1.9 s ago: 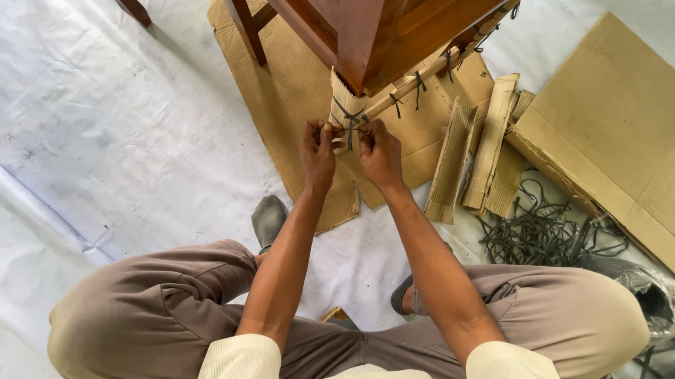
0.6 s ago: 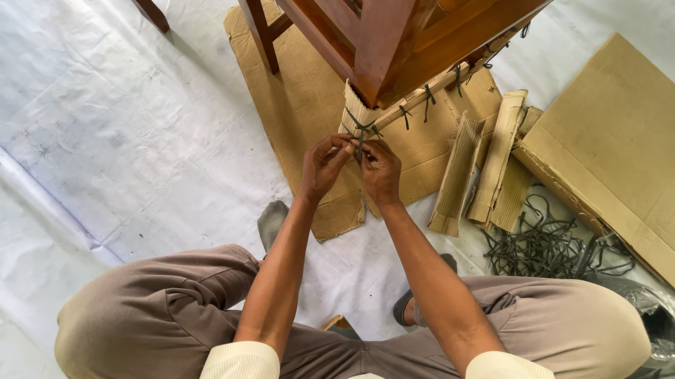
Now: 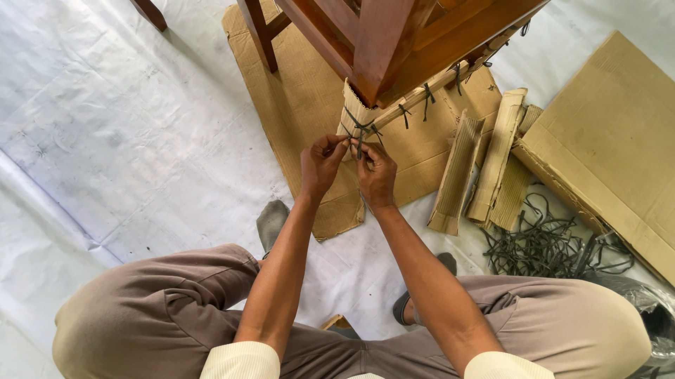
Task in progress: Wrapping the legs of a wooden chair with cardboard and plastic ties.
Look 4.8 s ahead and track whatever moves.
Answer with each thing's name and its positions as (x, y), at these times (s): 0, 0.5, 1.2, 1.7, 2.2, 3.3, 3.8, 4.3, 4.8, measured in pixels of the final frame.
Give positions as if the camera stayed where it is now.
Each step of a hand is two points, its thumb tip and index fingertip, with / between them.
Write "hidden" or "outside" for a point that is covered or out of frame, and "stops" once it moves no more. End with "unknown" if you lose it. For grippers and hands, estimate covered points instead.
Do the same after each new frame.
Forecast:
left hand: (345, 142)/(346, 138) (344, 142)/(346, 141) (347, 145)/(347, 142) (346, 144)/(348, 139) (345, 143)/(345, 139) (351, 147)/(351, 145) (351, 140)/(351, 143) (352, 138)/(347, 140) (358, 152)/(349, 154)
right hand: (354, 148)/(352, 140) (354, 144)/(360, 145) (354, 147)/(356, 142) (353, 149)/(353, 145) (360, 151)/(357, 146) (357, 159)/(359, 159) (358, 162)/(358, 160) (352, 166)/(355, 166) (367, 177)/(370, 179)

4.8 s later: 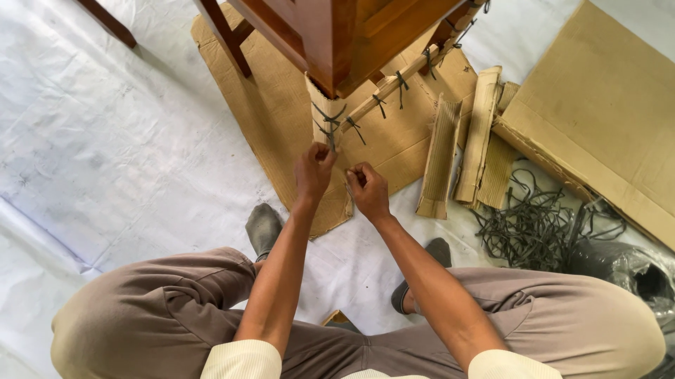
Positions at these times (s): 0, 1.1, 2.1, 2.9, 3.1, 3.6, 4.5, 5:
black plastic tie: hidden (492, 230) (413, 185) (333, 173) (327, 181) (324, 171) (333, 156) (349, 123)
left hand: (337, 149)/(329, 151) (420, 228)/(415, 224) (400, 179)/(405, 189) (305, 154)/(308, 156) (306, 157)/(309, 159) (310, 155)/(314, 154) (295, 149)/(299, 150) (304, 114)/(305, 106)
right hand: (348, 172)/(351, 174) (491, 222)/(492, 224) (408, 193)/(408, 195) (352, 184)/(353, 187) (339, 186)/(339, 184) (333, 167)/(328, 163) (357, 160)/(361, 164) (354, 112)/(353, 117)

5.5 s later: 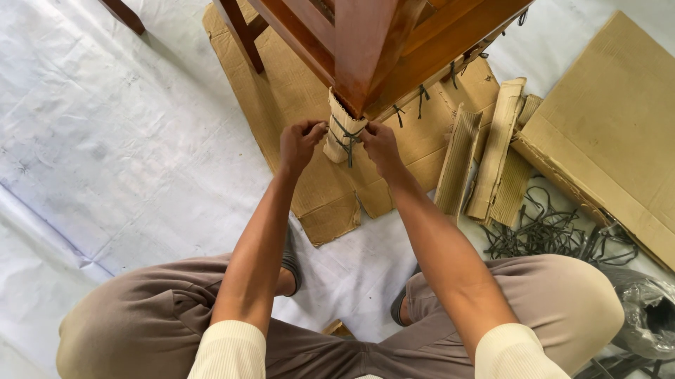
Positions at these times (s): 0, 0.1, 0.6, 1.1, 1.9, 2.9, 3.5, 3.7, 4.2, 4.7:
black plastic tie: (352, 138) (340, 135) (336, 143) (340, 152) (345, 161) (342, 165) (338, 164) (337, 164) (338, 160) (341, 154)
left hand: (322, 123)/(325, 124) (318, 123)/(316, 124) (320, 151)/(319, 154) (336, 156)/(337, 158) (341, 162)/(340, 161) (342, 163)/(341, 163) (334, 166)/(335, 159) (337, 168)/(337, 169) (333, 161)/(327, 172) (331, 156)/(333, 158)
right hand: (357, 127)/(357, 137) (358, 129)/(356, 135) (355, 144)/(358, 141) (351, 152)/(350, 149) (349, 160)/(351, 162) (344, 173)/(348, 166) (346, 171)/(343, 160) (346, 169)/(339, 162) (342, 164)/(342, 160) (342, 158)/(345, 159)

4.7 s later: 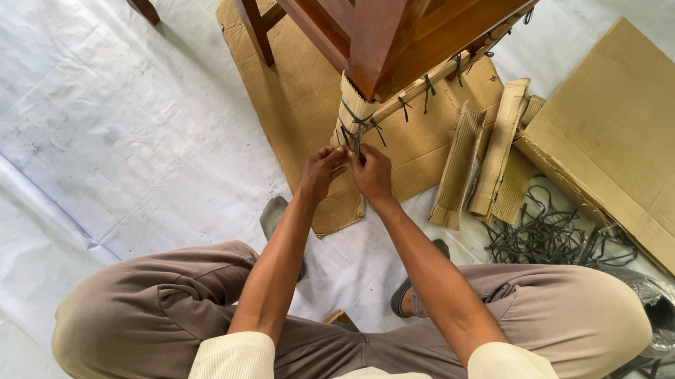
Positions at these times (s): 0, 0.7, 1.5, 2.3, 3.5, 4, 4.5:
left hand: (339, 148)/(340, 150) (337, 158)/(339, 148) (331, 147)/(326, 149) (333, 145)/(331, 142) (345, 163)/(343, 158) (342, 163)/(340, 158) (339, 141)/(340, 142)
right hand: (350, 151)/(353, 151) (347, 155)/(344, 150) (364, 147)/(369, 147) (368, 145)/(376, 146) (352, 156)/(351, 154) (347, 156)/(346, 146) (351, 154)/(350, 148)

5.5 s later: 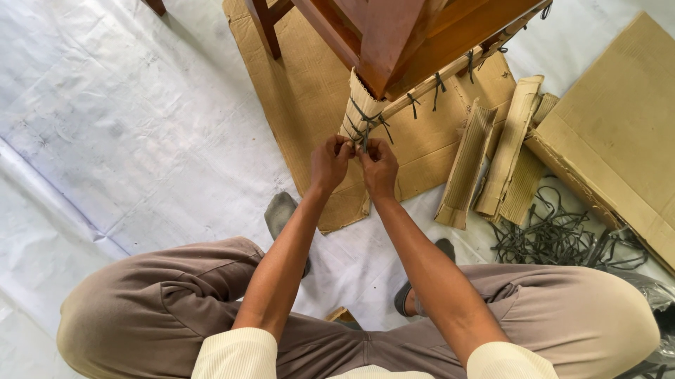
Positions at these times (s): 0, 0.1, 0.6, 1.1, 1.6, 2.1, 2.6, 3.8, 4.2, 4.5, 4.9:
left hand: (349, 141)/(348, 143) (349, 141)/(348, 143) (348, 140)/(349, 144) (346, 139)/(352, 146) (347, 145)/(349, 144) (344, 141)/(343, 137) (341, 131)/(340, 129) (349, 142)/(349, 136) (364, 158)/(359, 157) (410, 187)/(403, 185) (437, 209)/(434, 206)
right hand: (358, 146)/(363, 146) (358, 145)/(364, 146) (358, 145)/(364, 145) (355, 151)/(356, 145) (355, 150)/(354, 149) (357, 152)/(362, 151) (363, 154)/(368, 155) (364, 164)/(367, 165) (381, 172)/(382, 172) (418, 182)/(417, 183) (489, 205)/(488, 207)

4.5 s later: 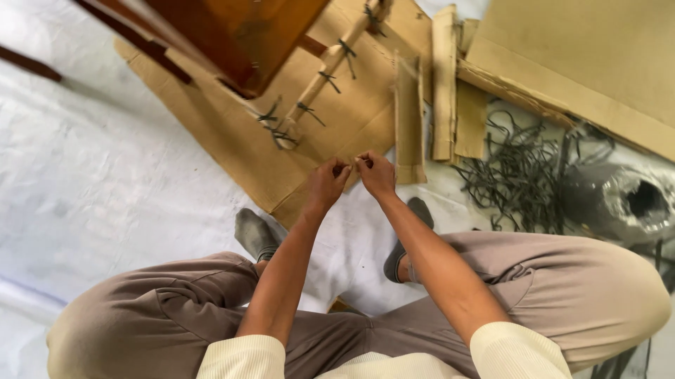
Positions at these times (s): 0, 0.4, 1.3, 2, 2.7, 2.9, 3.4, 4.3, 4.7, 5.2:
black plastic tie: hidden hidden (458, 163) (328, 157) (341, 150) (319, 130) (297, 148) (281, 139) (275, 130) (281, 139)
left hand: (350, 166)/(344, 166) (386, 177)/(383, 176) (383, 174)/(380, 174) (327, 151)/(328, 158) (255, 140)/(255, 133) (256, 129)/(265, 118) (262, 124)/(278, 122) (257, 116)/(258, 111) (254, 134)/(256, 132) (273, 152)/(271, 153)
right hand: (357, 158)/(358, 159) (437, 155)/(438, 157) (450, 166)/(452, 161) (333, 160)/(336, 160) (342, 141)/(341, 148) (324, 131)/(322, 131) (295, 132)/(288, 125) (292, 130)/(286, 125) (295, 134)/(289, 127) (299, 151)/(297, 149)

